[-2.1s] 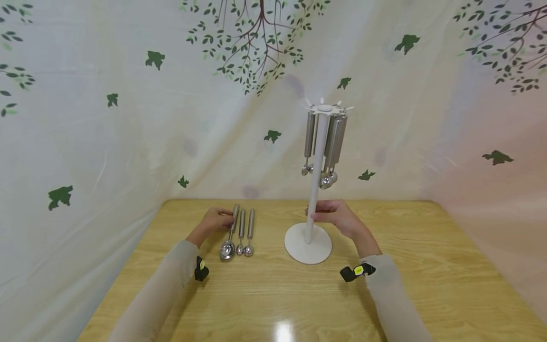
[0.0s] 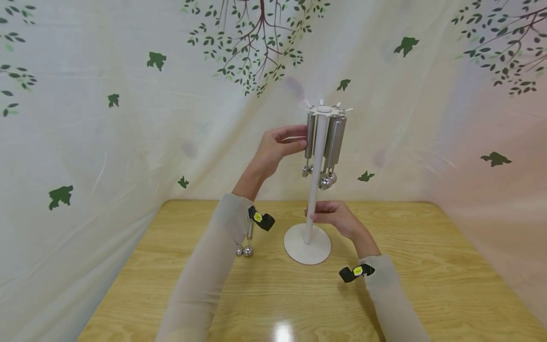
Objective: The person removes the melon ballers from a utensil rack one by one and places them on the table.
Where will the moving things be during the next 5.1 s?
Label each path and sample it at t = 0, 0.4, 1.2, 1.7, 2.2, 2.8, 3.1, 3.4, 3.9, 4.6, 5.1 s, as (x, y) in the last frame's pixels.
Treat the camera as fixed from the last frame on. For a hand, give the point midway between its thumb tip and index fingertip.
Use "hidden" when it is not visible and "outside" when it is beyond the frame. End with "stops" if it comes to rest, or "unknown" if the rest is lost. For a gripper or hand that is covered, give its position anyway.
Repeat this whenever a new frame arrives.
small steel melon baller: (309, 143) (310, 142) (308, 141) (303, 138) (283, 156) (254, 182) (246, 189) (239, 200) (222, 210) (219, 222) (220, 225)
left hand: (308, 135) (309, 137) (308, 133) (303, 132) (282, 149) (254, 174) (246, 183) (240, 193) (223, 201) (221, 213) (222, 215)

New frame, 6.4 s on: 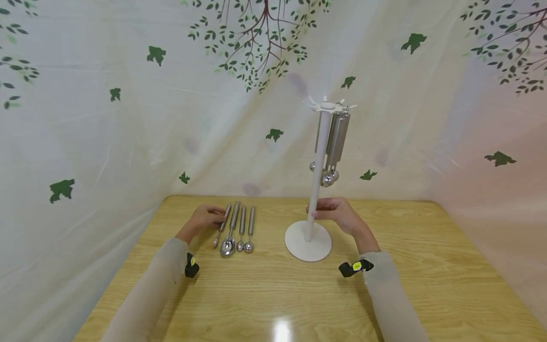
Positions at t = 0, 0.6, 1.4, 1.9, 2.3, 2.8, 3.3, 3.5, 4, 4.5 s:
left hand: (226, 216) (226, 217) (224, 215) (232, 193) (269, 173) (317, 153) (330, 152) (332, 151) stops

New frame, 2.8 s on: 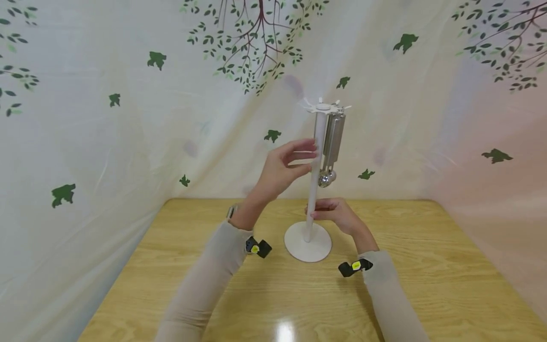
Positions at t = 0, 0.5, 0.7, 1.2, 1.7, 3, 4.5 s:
steel melon baller: (329, 147) (329, 147) (332, 148) (337, 150) (336, 153) (340, 150) (289, 182)
left hand: (314, 154) (328, 153) (330, 151) (333, 151) (334, 150) (336, 147) (288, 181)

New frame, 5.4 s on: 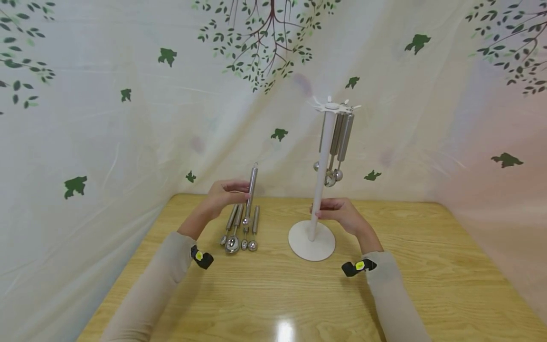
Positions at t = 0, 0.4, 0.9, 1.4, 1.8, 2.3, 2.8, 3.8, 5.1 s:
steel melon baller: (250, 194) (233, 198) (217, 207) (214, 213) (217, 217) (220, 218) stops
left hand: (250, 192) (232, 196) (219, 202) (216, 208) (218, 211) (222, 212) (221, 214) stops

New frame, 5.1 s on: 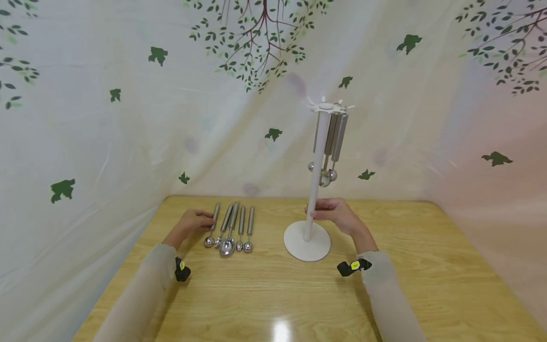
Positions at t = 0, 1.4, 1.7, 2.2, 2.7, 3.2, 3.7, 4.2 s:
left hand: (215, 219) (221, 196) (257, 174) (314, 149) (334, 148) (337, 148) stops

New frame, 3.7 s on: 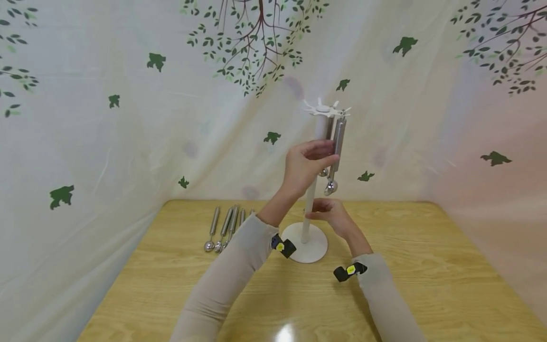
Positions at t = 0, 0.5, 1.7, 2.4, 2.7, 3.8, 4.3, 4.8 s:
steel melon baller: (338, 152) (340, 154) (315, 177) (268, 189) (251, 195) (206, 208) (201, 212) (201, 216)
left hand: (337, 150) (339, 150) (313, 175) (268, 186) (251, 192) (207, 204) (201, 206) (201, 210)

